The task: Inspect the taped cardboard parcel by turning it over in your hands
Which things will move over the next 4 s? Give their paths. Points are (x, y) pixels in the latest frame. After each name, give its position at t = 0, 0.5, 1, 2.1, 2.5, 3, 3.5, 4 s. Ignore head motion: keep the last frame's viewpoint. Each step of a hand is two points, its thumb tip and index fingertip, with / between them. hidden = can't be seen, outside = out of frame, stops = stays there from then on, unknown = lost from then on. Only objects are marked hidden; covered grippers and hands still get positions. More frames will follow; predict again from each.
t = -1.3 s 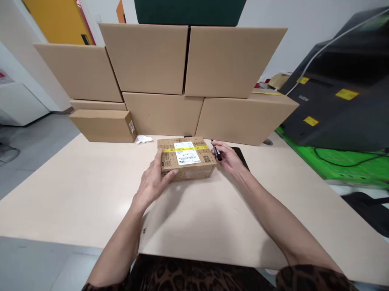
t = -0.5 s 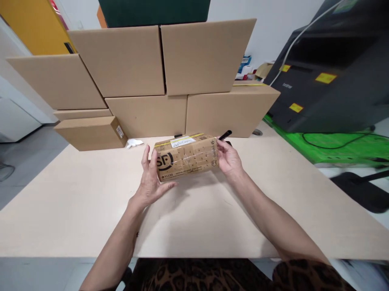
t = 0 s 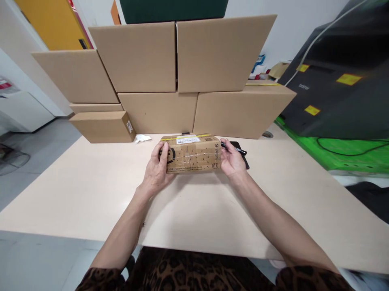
SF cardboard parcel with yellow tape: (191, 154) (196, 148) (199, 149) (195, 149) (194, 149) (192, 149) (192, 149) (192, 145)
black marker pen: (234, 148) (262, 148) (208, 175) (219, 190) stops
black smartphone with red edge: (241, 155) (241, 155) (241, 155) (235, 153) (232, 152) (233, 155) (239, 164) (204, 177)
left hand: (174, 168)/(167, 144) (184, 168)/(174, 141) (190, 166)/(172, 139) (184, 167)/(178, 149) (185, 167)/(165, 142) (184, 167)/(163, 142) stops
right hand: (223, 136)/(223, 141) (251, 139)/(248, 141) (198, 170)/(196, 177) (232, 161)/(239, 150) (225, 157)/(243, 149) (232, 153)/(240, 156) (244, 171)/(254, 156) (210, 180)/(215, 164)

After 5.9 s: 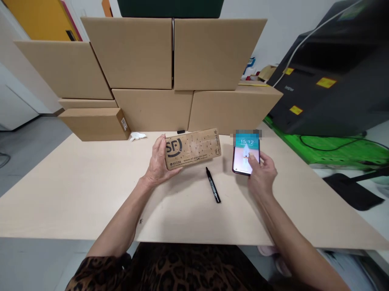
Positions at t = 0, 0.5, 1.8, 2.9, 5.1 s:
SF cardboard parcel with yellow tape: (192, 149) (192, 150) (194, 150) (194, 155) (182, 164)
black smartphone with red edge: (246, 153) (236, 158) (235, 146) stops
left hand: (182, 167)/(164, 140) (182, 168)/(169, 145) (182, 176)/(165, 145) (160, 153)/(166, 151) unknown
right hand: (248, 154)/(253, 152) (237, 155)/(241, 154) (230, 143)/(211, 143) (235, 156)/(225, 146) (217, 182)/(199, 161)

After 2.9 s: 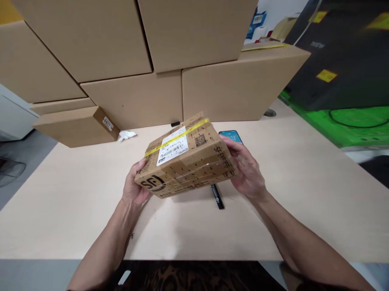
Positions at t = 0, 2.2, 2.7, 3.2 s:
SF cardboard parcel with yellow tape: (185, 158) (172, 170) (186, 180) (193, 141)
right hand: (238, 157)/(225, 142) (214, 192)/(193, 163) (229, 204)/(208, 163) (244, 169)/(215, 151)

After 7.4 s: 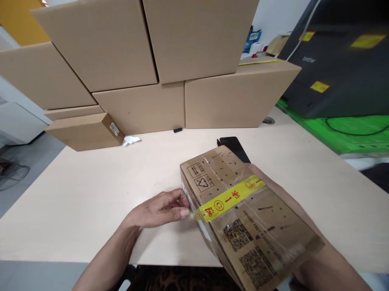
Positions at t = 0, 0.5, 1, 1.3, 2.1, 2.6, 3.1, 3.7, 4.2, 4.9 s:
SF cardboard parcel with yellow tape: (246, 217) (180, 178) (200, 163) (196, 164) (207, 169) (189, 178) (178, 168) (197, 158) (193, 152) (200, 155)
right hand: (227, 162)/(218, 169) (221, 174)/(207, 156) (224, 152)/(206, 157) (222, 157)/(203, 157) (216, 195)/(249, 139) (209, 191)/(208, 150) (218, 165)/(207, 154) (231, 150)/(225, 145) (238, 152)/(221, 145) (243, 151)/(232, 148)

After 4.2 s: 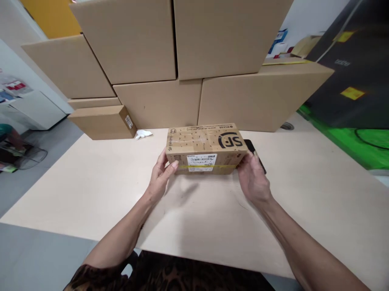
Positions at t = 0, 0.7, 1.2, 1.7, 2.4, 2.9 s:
SF cardboard parcel with yellow tape: (206, 150) (213, 153) (205, 149) (206, 144) (206, 157) (206, 150)
left hand: (176, 162)/(174, 147) (169, 158)/(175, 149) (179, 165)/(174, 146) (163, 160)/(173, 144) (176, 181)/(179, 158) (177, 167)/(165, 147)
right hand: (255, 153)/(236, 145) (259, 153)/(248, 149) (250, 153)/(239, 146) (254, 153)/(241, 151) (251, 150)/(238, 150) (270, 149)/(248, 148)

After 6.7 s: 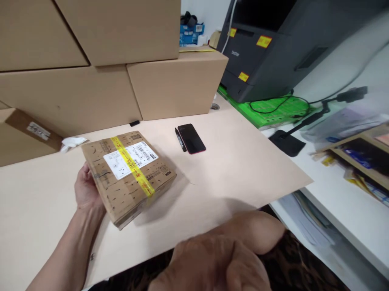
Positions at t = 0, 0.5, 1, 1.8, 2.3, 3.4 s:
SF cardboard parcel with yellow tape: (129, 176) (137, 174) (150, 168) (146, 155) (153, 155) (137, 166)
left hand: (94, 159)/(101, 152) (85, 162)/(96, 158) (106, 165)/(111, 160) (96, 161)/(111, 157) unknown

